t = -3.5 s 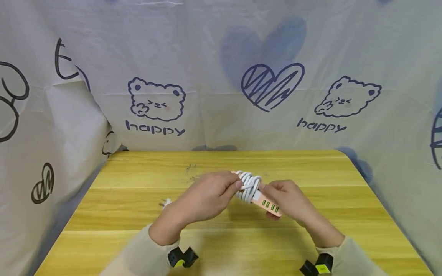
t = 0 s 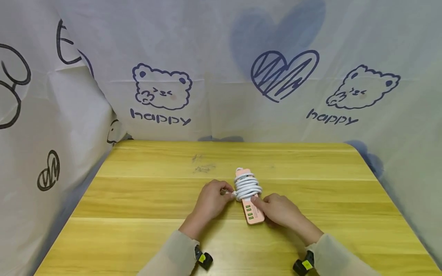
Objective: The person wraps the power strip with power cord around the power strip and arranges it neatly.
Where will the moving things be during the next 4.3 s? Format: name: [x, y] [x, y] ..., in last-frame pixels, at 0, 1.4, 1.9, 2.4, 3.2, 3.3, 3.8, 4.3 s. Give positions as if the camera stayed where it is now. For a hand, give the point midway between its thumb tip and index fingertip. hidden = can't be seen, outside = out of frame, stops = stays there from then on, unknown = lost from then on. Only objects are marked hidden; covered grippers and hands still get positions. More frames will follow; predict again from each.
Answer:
pink power strip with white cord: [249, 195] [241, 192] [241, 192] [245, 191] [247, 190] [248, 190] [247, 187] [242, 185]
left hand: [232, 191] [228, 177] [229, 176] [237, 179] [233, 191] [234, 190] [234, 187] [232, 183]
right hand: [254, 203] [244, 199] [244, 198] [242, 204] [244, 204] [244, 204] [251, 202] [248, 195]

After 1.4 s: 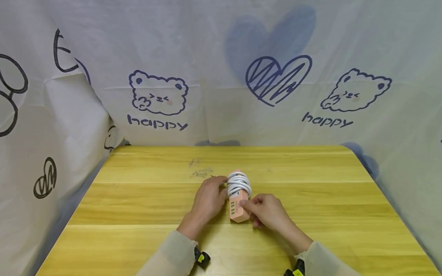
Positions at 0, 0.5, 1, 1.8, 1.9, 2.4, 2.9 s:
left hand: [225, 181] [227, 180] [235, 183] [231, 195] [232, 194] [232, 191] [229, 187]

